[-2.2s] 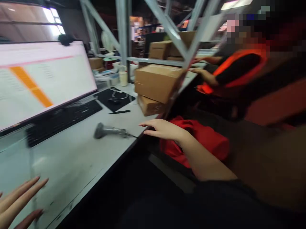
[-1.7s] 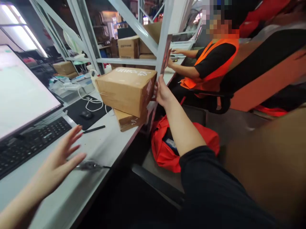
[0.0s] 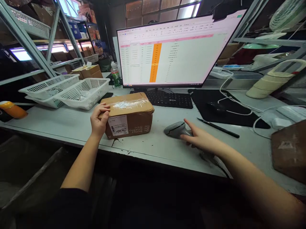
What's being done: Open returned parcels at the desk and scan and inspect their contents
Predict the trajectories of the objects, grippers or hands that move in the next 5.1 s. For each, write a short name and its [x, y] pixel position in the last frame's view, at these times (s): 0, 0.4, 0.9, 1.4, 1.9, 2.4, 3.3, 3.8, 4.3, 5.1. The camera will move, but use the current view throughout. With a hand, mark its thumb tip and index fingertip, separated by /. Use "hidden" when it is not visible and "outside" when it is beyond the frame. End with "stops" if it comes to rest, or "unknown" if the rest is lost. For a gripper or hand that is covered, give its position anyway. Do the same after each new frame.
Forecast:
taped brown cardboard parcel: [128, 114] [128, 116] [127, 116] [127, 116] [130, 116] [131, 112] [126, 121] [127, 121] [131, 124] [135, 129]
gray handheld barcode scanner: [184, 134] [138, 154] [139, 158] [158, 145] [180, 139] stops
slim black utility knife: [219, 128] [219, 128] [219, 128] [219, 128] [219, 128] [219, 128] [219, 128] [209, 123] [157, 135] [155, 133]
left hand: [108, 112]/[109, 112] [107, 112]/[109, 113] [107, 112]/[109, 113] [107, 113]/[109, 113] [107, 113]/[109, 113] [105, 114]/[109, 114] [98, 114]/[99, 107] [132, 132]/[135, 121] [129, 133]/[133, 125] [127, 127]/[133, 117]
right hand: [179, 135]/[184, 120] [145, 163]/[144, 140] [150, 168]/[146, 144] [163, 152]/[159, 133] [188, 114]/[184, 113] [180, 108]/[176, 107] [211, 130]/[206, 123] [211, 125]/[206, 122] [155, 138]/[147, 129] [148, 136]/[138, 126]

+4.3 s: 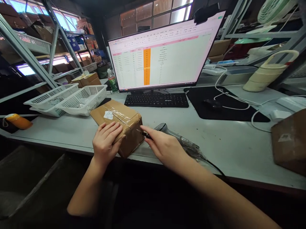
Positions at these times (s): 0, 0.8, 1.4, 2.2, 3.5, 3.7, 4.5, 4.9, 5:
taped brown cardboard parcel: [119, 126] [121, 131] [125, 132] [102, 128] [123, 126] [124, 124] [125, 127] [110, 134] [107, 134]
slim black utility knife: [147, 135] [138, 135] [154, 126] [140, 131] [150, 146] [151, 142] [160, 142] [144, 154] [145, 147]
left hand: [122, 135]/[124, 127] [117, 129]/[121, 120] [113, 127]/[118, 120] [84, 139]/[80, 133] [119, 135]/[121, 128] [121, 135]/[123, 127] [99, 110]/[101, 105] [98, 106]/[99, 104] [90, 107]/[92, 104]
right hand: [147, 139]/[139, 130] [136, 136]/[126, 128] [158, 126]/[149, 118] [127, 118]/[126, 124] [140, 142]/[128, 137] [137, 140]/[126, 135] [156, 129]/[149, 130] [144, 135]/[138, 141] [145, 131]/[139, 136]

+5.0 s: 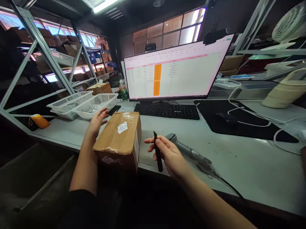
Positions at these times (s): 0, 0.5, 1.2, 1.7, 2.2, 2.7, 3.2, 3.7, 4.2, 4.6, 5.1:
taped brown cardboard parcel: [120, 139] [119, 137] [113, 138] [110, 138] [109, 137] [115, 140] [122, 142] [122, 142] [117, 140] [117, 144] [113, 149]
slim black utility knife: [158, 152] [150, 141] [139, 125] [134, 133] [135, 133] [182, 110] [196, 127] [208, 142] stops
left hand: [105, 114]/[106, 111] [126, 157]/[121, 147] [111, 161]/[108, 152] [110, 161]/[107, 154] [110, 160]/[108, 153] [111, 160]/[107, 151] [109, 141]/[111, 129] [115, 134]/[118, 128] [102, 112]/[111, 109] [106, 121]/[111, 120] [61, 146]/[76, 146]
right hand: [155, 140]/[148, 144] [138, 115]/[137, 119] [115, 138]/[114, 138] [107, 144]/[110, 147] [110, 142]/[112, 147] [156, 117]/[155, 123] [177, 125]/[175, 121] [127, 150]/[123, 139] [127, 155]/[122, 142] [128, 144]/[122, 132] [141, 159]/[136, 156]

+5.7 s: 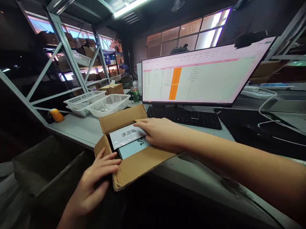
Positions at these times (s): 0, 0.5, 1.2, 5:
taped brown cardboard parcel: [134, 149] [126, 146] [120, 143] [122, 97]
white printed sachet: [127, 134] [127, 134] [149, 94] [164, 137]
left hand: [108, 173]/[116, 162] [119, 176]/[123, 175] [104, 159]/[110, 151] [109, 121]/[81, 107]
right hand: [146, 134]/[133, 126] [154, 127]/[137, 125] [156, 93]/[151, 86] [144, 108]/[137, 103]

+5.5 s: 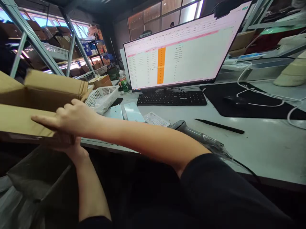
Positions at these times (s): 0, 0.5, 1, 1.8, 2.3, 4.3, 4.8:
taped brown cardboard parcel: [41, 108] [77, 120] [74, 116] stops
gray handheld barcode scanner: [194, 134] [194, 134] [194, 134] [194, 134] [194, 134] [183, 129] [183, 136]
light blue product box: [116, 113] [116, 113] [114, 123] [100, 130] [89, 135] [101, 136] [100, 137]
light blue product box: [133, 113] [133, 113] [148, 123] [152, 113] [142, 133] stops
right hand: [58, 118]/[40, 113] [107, 133]/[100, 123] [166, 118]/[166, 113] [171, 116]/[163, 116] [168, 131]/[168, 118] [186, 137]/[179, 119] [187, 145]/[172, 121]

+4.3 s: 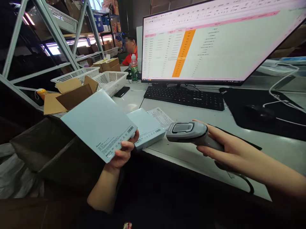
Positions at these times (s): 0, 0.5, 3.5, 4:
gray handheld barcode scanner: [194, 134] [191, 141] [205, 149] [205, 149]
right hand: [197, 144]/[193, 121] [200, 154]/[186, 122] [258, 111]/[258, 106] [254, 111]/[256, 106]

